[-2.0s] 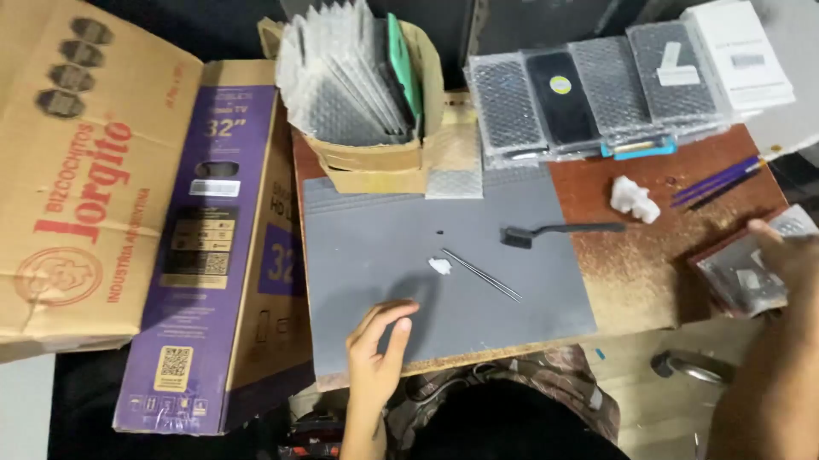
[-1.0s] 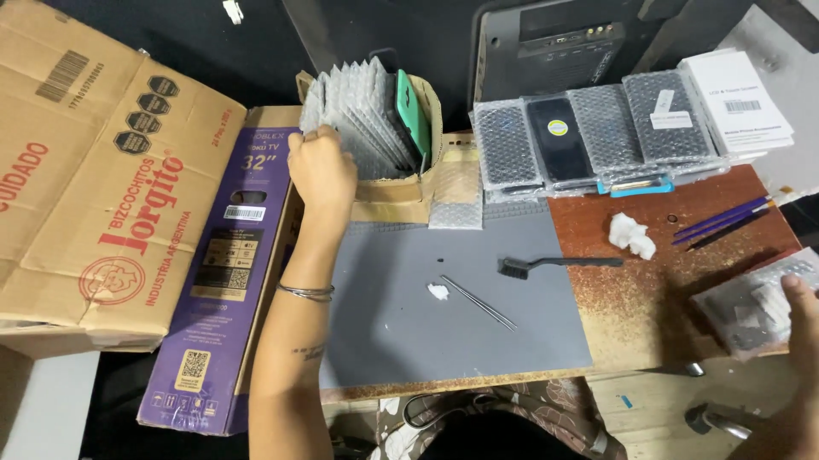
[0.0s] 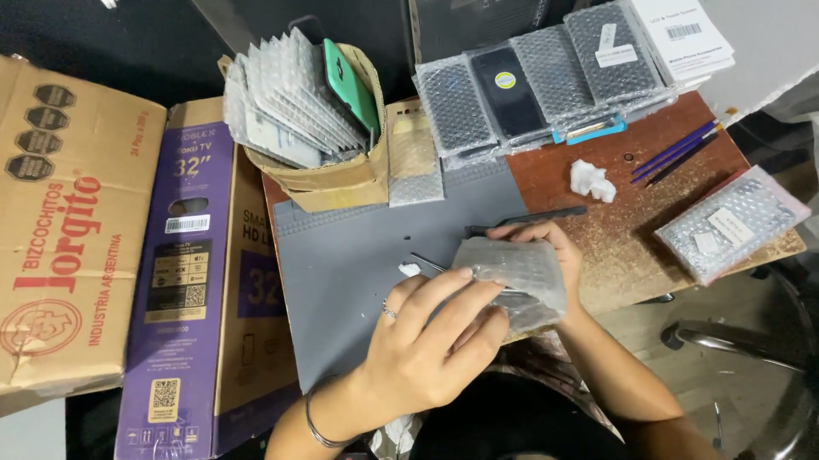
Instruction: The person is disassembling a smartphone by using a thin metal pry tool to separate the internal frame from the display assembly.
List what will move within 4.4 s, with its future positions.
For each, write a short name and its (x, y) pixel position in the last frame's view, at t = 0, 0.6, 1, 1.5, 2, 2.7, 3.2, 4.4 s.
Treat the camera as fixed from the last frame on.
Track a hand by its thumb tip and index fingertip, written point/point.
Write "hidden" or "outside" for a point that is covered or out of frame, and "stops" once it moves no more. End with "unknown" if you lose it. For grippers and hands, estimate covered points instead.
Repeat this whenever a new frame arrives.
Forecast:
smartphone body with white inner frame: (512, 275) (459, 308) (361, 307) (387, 287) (400, 300) (385, 400) (386, 337) (403, 244)
black phone back cover: hidden hidden (361, 310) (387, 290) (400, 300) (385, 400) (386, 337) (405, 243)
bubble wrap sleeve with small barcode: (514, 277) (471, 304) (518, 255) (491, 188) stops
thin metal tweezers (pry tool): (433, 264) (433, 264) (433, 264) (433, 264) (442, 288) (454, 317) (473, 287) (425, 210)
left hand: (485, 309)/(497, 318) (446, 362)/(424, 339) (317, 337)/(317, 331) (337, 302)/(330, 310) (368, 305)/(381, 260) (302, 403)/(383, 343) (311, 334)/(402, 297) (366, 233)/(391, 210)
right hand: (518, 250)/(517, 246) (508, 293)/(506, 273) (552, 246)/(552, 237) (508, 242)/(506, 215) (450, 315)/(446, 292) (461, 310)/(468, 291) (483, 270)/(474, 269) (448, 252)/(449, 244)

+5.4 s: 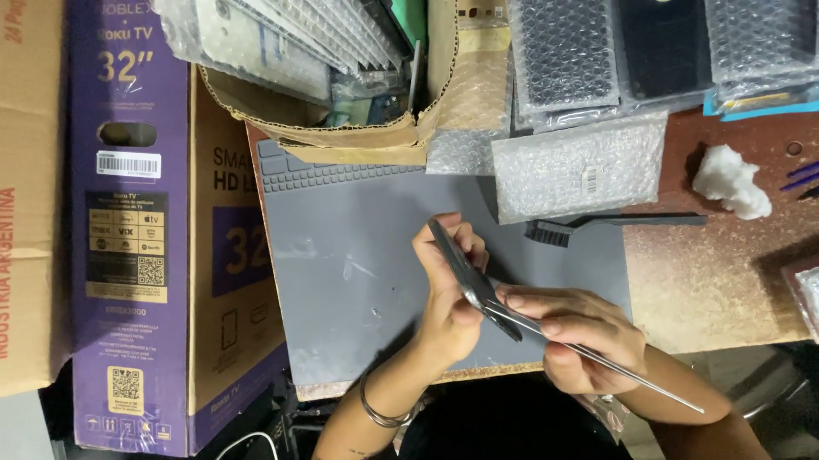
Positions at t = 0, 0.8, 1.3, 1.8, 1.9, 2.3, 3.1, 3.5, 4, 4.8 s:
smartphone body with white inner frame: (471, 279) (471, 278) (453, 275) (468, 269) (470, 271) (409, 280) (408, 304) (427, 297) (446, 289) (452, 255)
black phone back cover: (476, 276) (476, 274) (461, 272) (475, 268) (481, 272) (505, 243) (498, 217) stops
thin metal tweezers (pry tool): (592, 356) (580, 384) (577, 373) (604, 369) (599, 371) (629, 293) (659, 270) (603, 342) (522, 369) (502, 361)
left hand: (459, 317)/(462, 228) (530, 317)/(463, 249) (511, 312)/(430, 236) (530, 291)/(431, 217) (534, 309)/(440, 214) (395, 317)/(378, 188) (345, 298)/(449, 218) (370, 299)/(468, 212) (407, 309)/(491, 220) (469, 318)/(422, 205)
right hand: (556, 352)/(544, 327) (549, 365)/(539, 338) (548, 358)/(529, 325) (557, 333)/(533, 308) (549, 331)/(530, 311) (578, 266)/(562, 257) (621, 248)/(613, 220) (569, 334)/(571, 303) (482, 316)/(481, 304) (475, 301)/(472, 295)

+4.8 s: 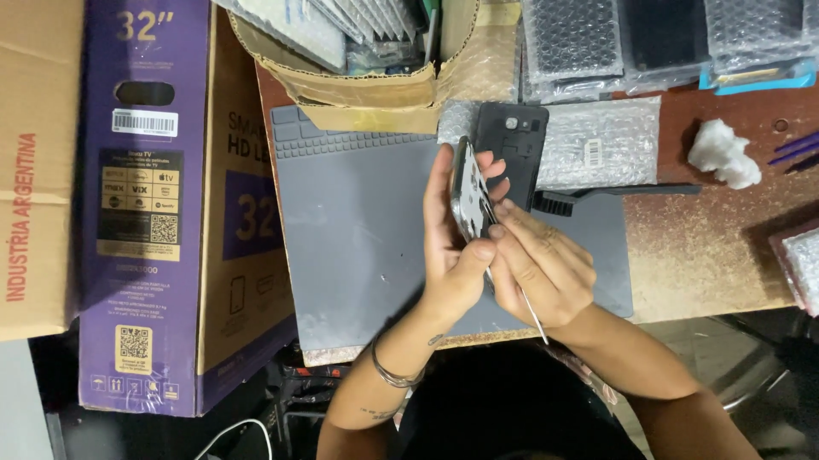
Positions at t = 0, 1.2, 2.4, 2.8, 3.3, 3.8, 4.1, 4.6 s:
smartphone body with white inner frame: (471, 194) (507, 233) (425, 171) (412, 182) outside (614, 30) (565, 16) (569, 58)
thin metal tweezers (pry tool): (521, 287) (576, 207) hidden (520, 269) (520, 269) (520, 269) (520, 269) hidden
left hand: (489, 249)/(441, 152) (476, 229)/(518, 191) (267, 111)/(456, 5) (175, 188)/outside (749, 242)/(715, 183) (664, 249)/(642, 219) (679, 238)/(648, 207) (536, 236)/outside
right hand: (494, 234)/(491, 229) (575, 210)/(544, 211) (525, 225)/(530, 223) (598, 270)/(529, 242) (689, 213)/(665, 166) (681, 263)/(678, 223) (674, 254)/(677, 216) (541, 283)/(567, 264)

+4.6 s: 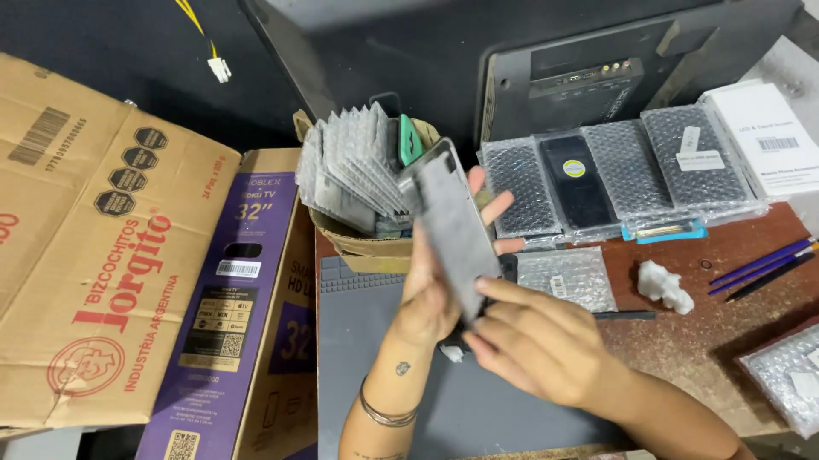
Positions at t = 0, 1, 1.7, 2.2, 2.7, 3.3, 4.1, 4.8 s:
smartphone body with white inner frame: (453, 230) (460, 264) (309, 270) (402, 278) (429, 281) (465, 288) (541, 310) (538, 319)
thin metal tweezers (pry tool): hidden hidden (467, 317) (569, 242) (583, 330) (544, 334) (597, 315) (637, 328)
left hand: (434, 293)/(444, 184) (390, 282)/(535, 227) (324, 399)/(378, 292) (419, 291)/(429, 228) (443, 299)/(463, 244) (465, 329)/(450, 270) (546, 352)/(525, 259) (545, 351)/(526, 261)
right hand: (467, 336)/(478, 324) (475, 371)/(481, 355) (467, 332)/(485, 317) (548, 254)/(550, 273) (574, 338)/(573, 336) (554, 349)/(537, 324) (594, 318)/(604, 319) (639, 332)/(633, 323)

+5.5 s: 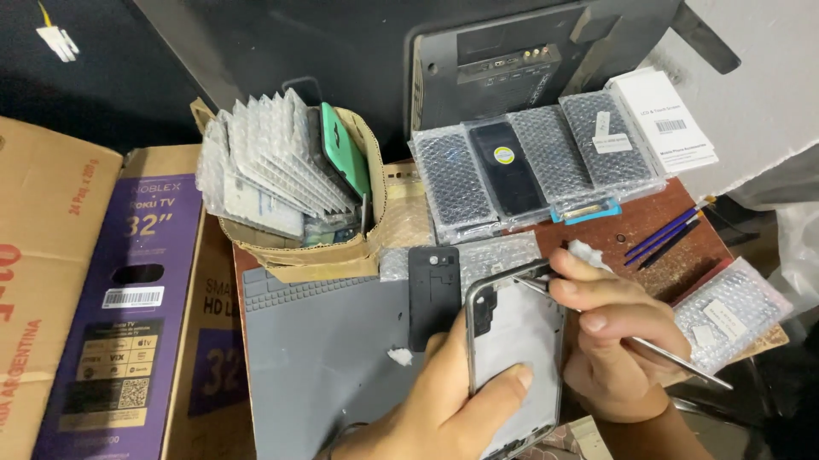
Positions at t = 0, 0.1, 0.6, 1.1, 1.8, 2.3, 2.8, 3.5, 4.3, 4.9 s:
smartphone body with white inner frame: (514, 358) (515, 355) (520, 351) (524, 328) (520, 296) (509, 273) (508, 319) (497, 304) (460, 345) (479, 336)
thin metal tweezers (pry tool): (623, 333) (626, 334) (644, 329) (662, 355) (692, 347) (678, 345) (708, 324) (663, 358) (604, 314) (642, 311)
left hand: (519, 370)/(515, 286) (516, 366)/(510, 279) (526, 359)/(521, 273) (531, 361)/(519, 271) (521, 329)/(506, 270) (499, 312)/(500, 253) (522, 329)/(501, 266) (507, 328)/(481, 260) (466, 351)/(455, 289) (476, 353)/(462, 273)
right hand: (594, 329)/(588, 326) (598, 330)/(590, 324) (622, 332)/(610, 323) (637, 353)/(628, 346) (641, 328)/(625, 322) (610, 307)/(597, 297) (655, 312)/(639, 298) (597, 332)/(591, 333) (570, 318)/(547, 315) (606, 314)/(585, 315)

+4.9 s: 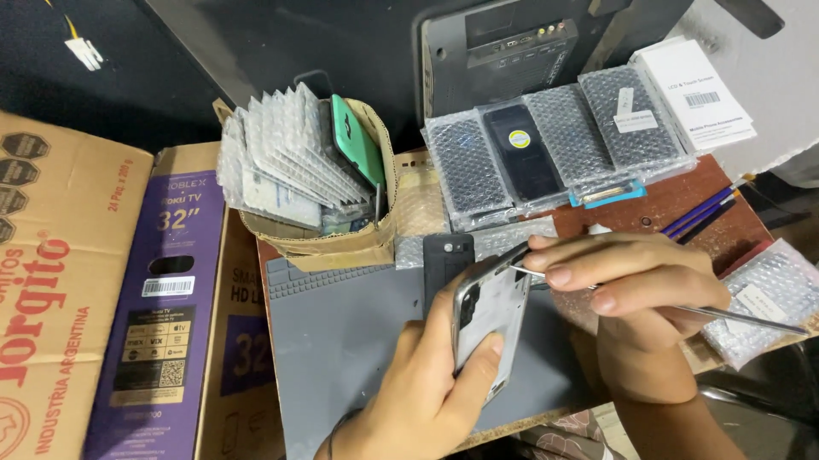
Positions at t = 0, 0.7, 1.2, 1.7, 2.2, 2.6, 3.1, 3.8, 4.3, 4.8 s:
smartphone body with white inner frame: (493, 326) (507, 360) (520, 367) (516, 369) (517, 369) (521, 373) (523, 378) (524, 357) (520, 363) (526, 381)
thin metal tweezers (pry tool): (658, 300) (670, 334) (675, 298) (684, 322) (684, 296) (684, 296) (693, 303) (690, 286) (695, 296) (720, 312)
left hand: (490, 342)/(476, 264) (498, 379)/(495, 297) (519, 374)/(533, 304) (511, 380)/(510, 307) (514, 376)/(526, 305) (511, 382)/(520, 319) (514, 394)/(536, 325) (512, 379)/(520, 303) (509, 381)/(530, 303) (509, 394)/(527, 325)
right hand: (619, 304)/(599, 305) (620, 346)/(612, 342) (668, 312)/(641, 320) (731, 336)/(666, 336) (655, 311)/(669, 308) (749, 290)/(680, 309) (653, 327)/(678, 320) (669, 308)/(678, 304) (666, 315)/(685, 308) (655, 333)/(697, 329)

